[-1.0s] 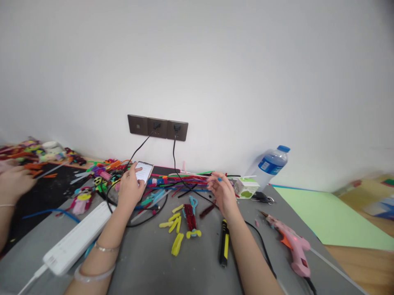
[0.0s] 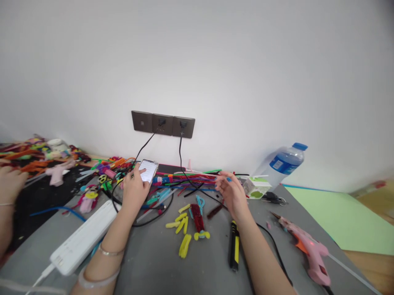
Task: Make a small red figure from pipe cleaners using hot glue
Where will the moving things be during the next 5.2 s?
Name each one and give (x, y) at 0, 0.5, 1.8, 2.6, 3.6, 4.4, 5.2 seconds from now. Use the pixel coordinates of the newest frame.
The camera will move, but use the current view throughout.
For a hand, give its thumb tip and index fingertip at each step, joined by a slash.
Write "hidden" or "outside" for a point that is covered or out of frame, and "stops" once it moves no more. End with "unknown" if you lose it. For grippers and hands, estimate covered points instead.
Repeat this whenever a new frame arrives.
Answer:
left hand: (144, 181)/(140, 162) (143, 181)/(139, 161) (143, 179)/(138, 159) (144, 177)/(132, 166) (128, 175)/(132, 167) (133, 175)/(134, 167) (134, 176)/(136, 167)

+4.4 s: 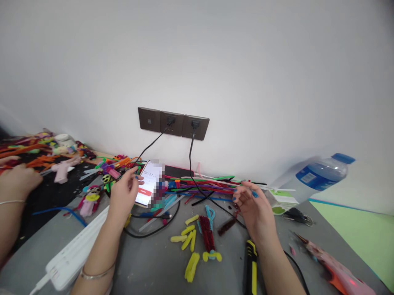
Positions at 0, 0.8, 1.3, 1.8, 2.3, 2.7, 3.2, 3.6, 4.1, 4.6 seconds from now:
left hand: (137, 178)/(138, 169) (138, 180)/(140, 169) (146, 186)/(148, 170) (141, 184)/(143, 173) (139, 185)/(138, 185) (137, 186)/(138, 187) (139, 184)/(142, 177) (143, 187)/(149, 170) (147, 185)/(152, 162) (146, 184)/(153, 161)

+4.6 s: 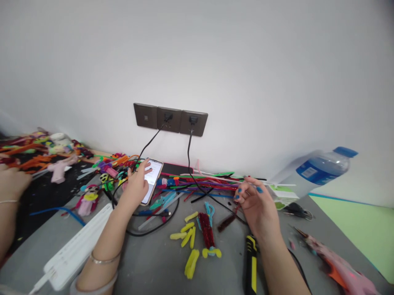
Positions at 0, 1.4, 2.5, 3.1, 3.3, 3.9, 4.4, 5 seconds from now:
left hand: (145, 181)/(151, 159) (141, 178)/(152, 158) (140, 176)/(147, 169) (142, 183)/(149, 172) (139, 186)/(147, 175) (137, 192)/(146, 179) (136, 196)/(145, 183) (136, 199)/(144, 186)

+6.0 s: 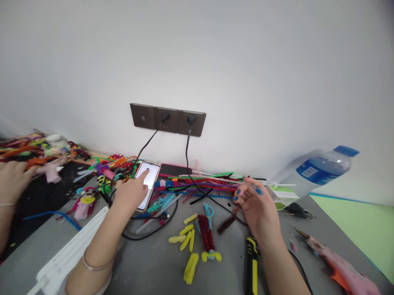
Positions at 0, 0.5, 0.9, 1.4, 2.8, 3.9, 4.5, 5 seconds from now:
smartphone: (145, 184) (145, 184) (145, 184) (145, 184) (145, 184) (145, 184) (144, 187) (100, 176)
left hand: (142, 184)/(147, 170) (139, 194)/(147, 178) (138, 204)/(149, 187) (138, 200)/(145, 182) (155, 215)/(158, 224) (152, 183)/(133, 175) (151, 191)/(133, 173) (120, 172)/(107, 167)
right hand: (253, 189)/(247, 181) (252, 189)/(246, 181) (252, 189)/(247, 181) (253, 189)/(247, 181) (258, 190)/(257, 188) (259, 192)/(259, 188) (258, 192)/(257, 188) (264, 192)/(264, 190)

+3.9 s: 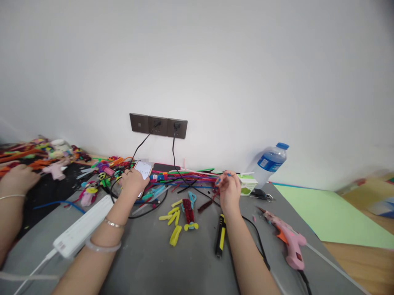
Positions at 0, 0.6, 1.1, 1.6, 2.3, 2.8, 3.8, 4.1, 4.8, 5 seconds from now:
smartphone: (140, 174) (140, 176) (113, 159) (116, 165) stops
red pipe cleaner figure: (188, 212) (188, 212) (188, 212) (188, 212) (188, 212) (188, 212) (189, 212) (191, 212) (196, 181) (193, 176)
left hand: (147, 178)/(131, 172) (146, 184)/(131, 169) (123, 163)/(112, 161) (125, 158)/(113, 158) (172, 165)/(178, 163) (185, 196)/(192, 198) (183, 208)/(189, 205) (182, 207)/(188, 205) (187, 183)/(189, 182) (183, 181)/(186, 179)
right hand: (225, 176)/(226, 174) (224, 176)/(225, 175) (229, 176)/(230, 176) (228, 175)/(228, 174) (226, 177)/(227, 175) (223, 174)/(224, 174) (222, 176)/(223, 174) (222, 176)/(223, 174) (213, 173)/(205, 173) (203, 186)/(194, 180)

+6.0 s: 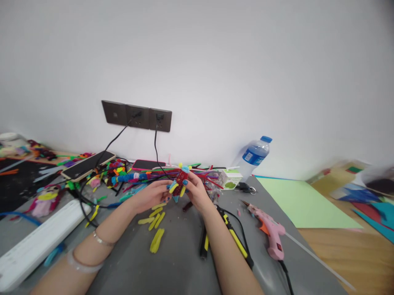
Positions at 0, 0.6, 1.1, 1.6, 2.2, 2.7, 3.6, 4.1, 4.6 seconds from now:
red pipe cleaner figure: (180, 179) (178, 179) (163, 166) (165, 165) (179, 180) (180, 210) stops
left hand: (173, 188)/(176, 188) (180, 193)/(179, 185) (166, 175)/(162, 169) (167, 175)/(165, 173) (171, 179)/(171, 182) (174, 200)/(180, 197) (171, 186)/(173, 187) (172, 187)/(173, 190) (176, 188)/(173, 191)
right hand: (182, 181)/(178, 175) (178, 180)/(178, 176) (196, 168)/(195, 171) (214, 169)/(207, 171) (198, 189)/(196, 191) (190, 174)/(191, 177) (175, 185)/(175, 184) (176, 186)/(176, 185) (175, 189)/(178, 188)

